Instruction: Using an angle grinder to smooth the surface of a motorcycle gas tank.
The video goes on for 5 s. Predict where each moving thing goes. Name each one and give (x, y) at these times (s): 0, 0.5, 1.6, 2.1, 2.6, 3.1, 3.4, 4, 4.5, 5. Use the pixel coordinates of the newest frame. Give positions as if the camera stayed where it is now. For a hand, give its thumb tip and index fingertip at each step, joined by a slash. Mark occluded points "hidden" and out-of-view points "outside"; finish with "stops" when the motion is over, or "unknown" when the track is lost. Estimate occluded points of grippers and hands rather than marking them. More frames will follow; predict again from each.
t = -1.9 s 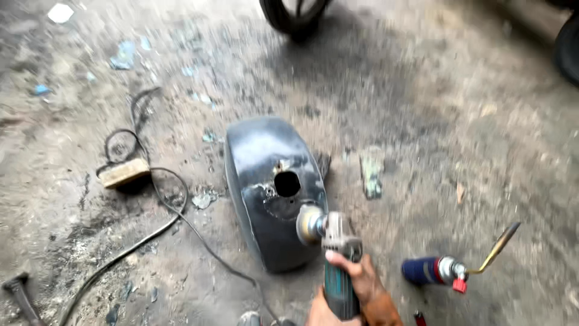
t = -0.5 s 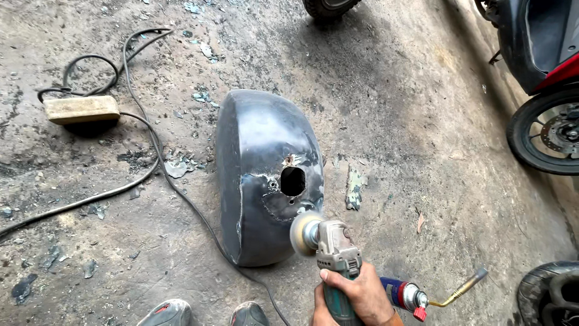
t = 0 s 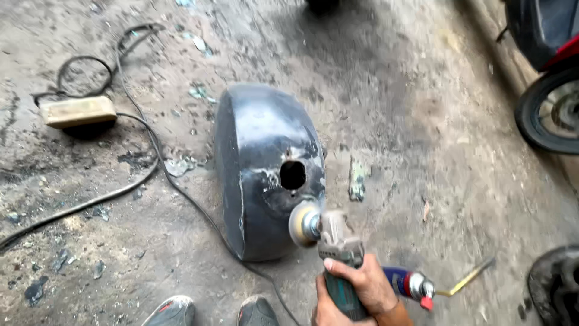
teal angle grinder: (341, 266) (343, 269) (337, 274) (342, 280) (340, 274) (347, 267) (346, 268) (342, 263) (332, 262) (327, 261)
left hand: (340, 292)/(329, 282) (363, 308)/(338, 283) (362, 322)/(324, 279) (341, 300)/(325, 288) (342, 290)/(334, 276) (368, 303)/(348, 279) (370, 322)/(344, 278) (365, 322)/(335, 273) (351, 314)/(322, 269) (334, 293)/(309, 266)
right hand: (324, 271)/(330, 274) (329, 269)/(339, 275) (325, 269)/(335, 275) (332, 280)/(338, 280) (327, 272)/(337, 278) (331, 266)/(341, 278) (331, 263)/(344, 274) (329, 261)/(335, 267) (318, 260)/(327, 266) (314, 259)/(318, 260)

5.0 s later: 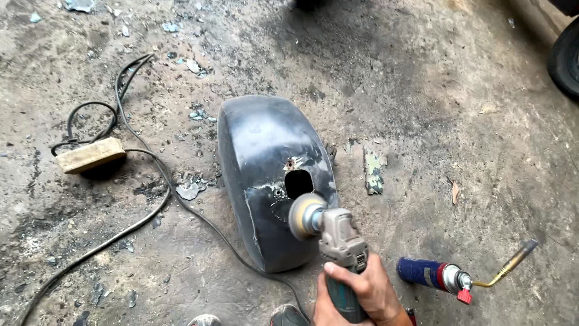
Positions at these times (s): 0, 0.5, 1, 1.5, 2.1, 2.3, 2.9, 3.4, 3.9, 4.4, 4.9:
teal angle grinder: (343, 264) (350, 259) (337, 253) (348, 261) (338, 268) (351, 268) (350, 253) (355, 259) (357, 252) (360, 246) (357, 240)
left hand: (355, 295)/(328, 269) (375, 317)/(340, 273) (362, 304)/(330, 267) unknown
right hand: (327, 266)/(333, 265) (336, 258)/(349, 269) (325, 258)/(337, 262) (336, 265)/(350, 265) (319, 273)/(323, 277) (334, 270)/(347, 256) (338, 254)/(351, 249) (339, 252)/(347, 259) (342, 251)/(353, 262) (340, 248)/(356, 252) (334, 245)/(355, 245)

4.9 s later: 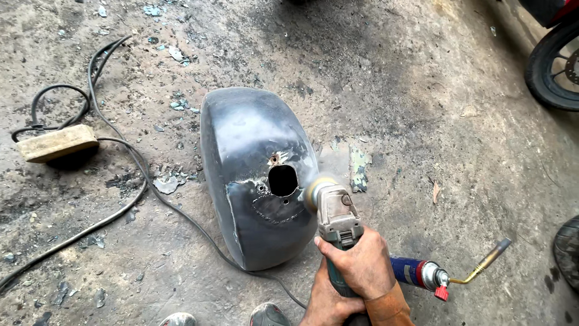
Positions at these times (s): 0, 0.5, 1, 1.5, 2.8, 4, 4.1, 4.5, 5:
teal angle grinder: (341, 237) (340, 236) (339, 236) (342, 235) (348, 236) (360, 249) (363, 250) (363, 252) (363, 247)
left hand: (372, 297)/(351, 245) (369, 295)/(351, 244) (370, 292)/(351, 239) (371, 293)/(355, 245) (375, 294)/(359, 246) (392, 297)/(353, 265) (392, 297)/(355, 263) (396, 299)/(357, 266) (392, 295)/(355, 263)
right hand: (317, 241)/(339, 243) (317, 238)/(340, 238) (319, 235)/(340, 235) (321, 235)/(342, 235) (326, 237)/(345, 238) (351, 242)/(346, 239) stops

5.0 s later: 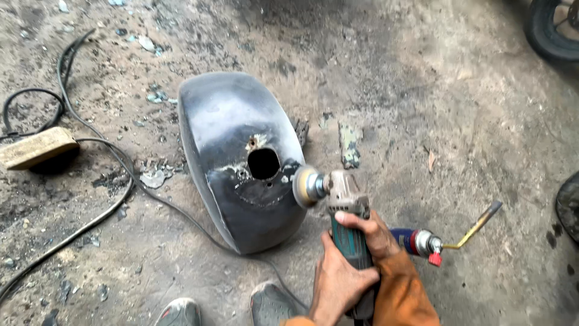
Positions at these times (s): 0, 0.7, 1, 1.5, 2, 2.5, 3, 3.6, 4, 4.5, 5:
teal angle grinder: (348, 224) (353, 224) (351, 217) (351, 219) (342, 236) (338, 250) (330, 249) (338, 245) (341, 247) (339, 241) (340, 246)
left hand: (377, 268)/(341, 240) (381, 262)/(344, 235) (379, 259)/(341, 230) (377, 258)/(342, 236) (363, 289)/(334, 249) (367, 306)/(335, 261) (367, 302)/(331, 265) (373, 301)/(337, 265) (377, 297)/(342, 262) (373, 298)/(341, 252) (373, 305)/(335, 269)
right hand: (338, 217)/(336, 217) (349, 213)/(340, 225) (347, 207)/(338, 224) (348, 207)/(337, 222) (337, 224)/(327, 237) (325, 237)/(325, 241) (316, 234)/(322, 240) (322, 232)/(328, 239) (325, 229)/(327, 231) (324, 227)/(327, 228) (331, 225)/(327, 234)

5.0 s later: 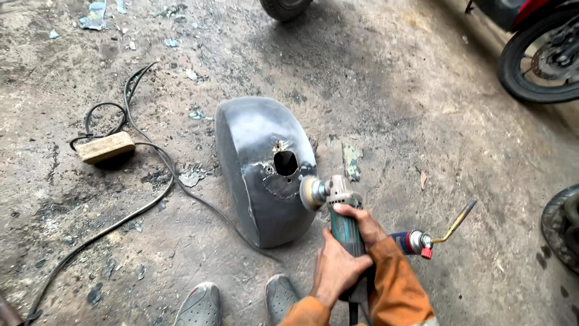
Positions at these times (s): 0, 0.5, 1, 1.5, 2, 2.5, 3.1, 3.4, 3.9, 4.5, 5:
teal angle grinder: (344, 219) (346, 217) (344, 217) (348, 229) (348, 219) (344, 221) (330, 225) (329, 225) (334, 221) stops
left hand: (369, 255)/(339, 236) (371, 256)/(339, 235) (368, 253)/(341, 233) (368, 264)/(344, 243) (363, 259)/(340, 228) (363, 260)/(334, 229) (354, 267)/(322, 234) (354, 263)/(328, 233) (358, 255)/(336, 231) (364, 253)/(340, 229) (366, 253)/(343, 227)
right hand: (336, 205)/(333, 215) (338, 207)/(335, 220) (336, 204)/(335, 214) (339, 216)/(339, 220) (339, 208)/(340, 219) (338, 212)/(335, 219) (320, 224)/(322, 227) (317, 221)/(325, 228) (322, 213)/(327, 217) stops

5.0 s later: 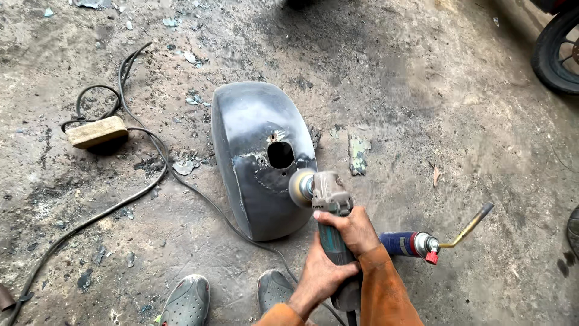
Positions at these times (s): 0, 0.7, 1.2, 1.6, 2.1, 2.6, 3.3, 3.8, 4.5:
teal angle grinder: (331, 224) (333, 223) (324, 242) (315, 230) (320, 233) (246, 264) (254, 267) (257, 260) (258, 229)
left hand: (361, 264)/(339, 232) (363, 262)/(344, 228) (348, 282)/(330, 241) (323, 277)/(307, 237) (321, 272)/(305, 237) (245, 306)/(237, 264) (250, 311)/(253, 267) (281, 304)/(270, 269) (278, 272)/(272, 254)
right hand: (316, 213)/(322, 216) (317, 213)/(324, 211) (311, 233)/(318, 238) (303, 224)/(305, 227) (314, 223)/(312, 225) (243, 278)/(252, 259) (246, 280)/(250, 267) (252, 264)/(270, 249) (239, 236)/(262, 223)

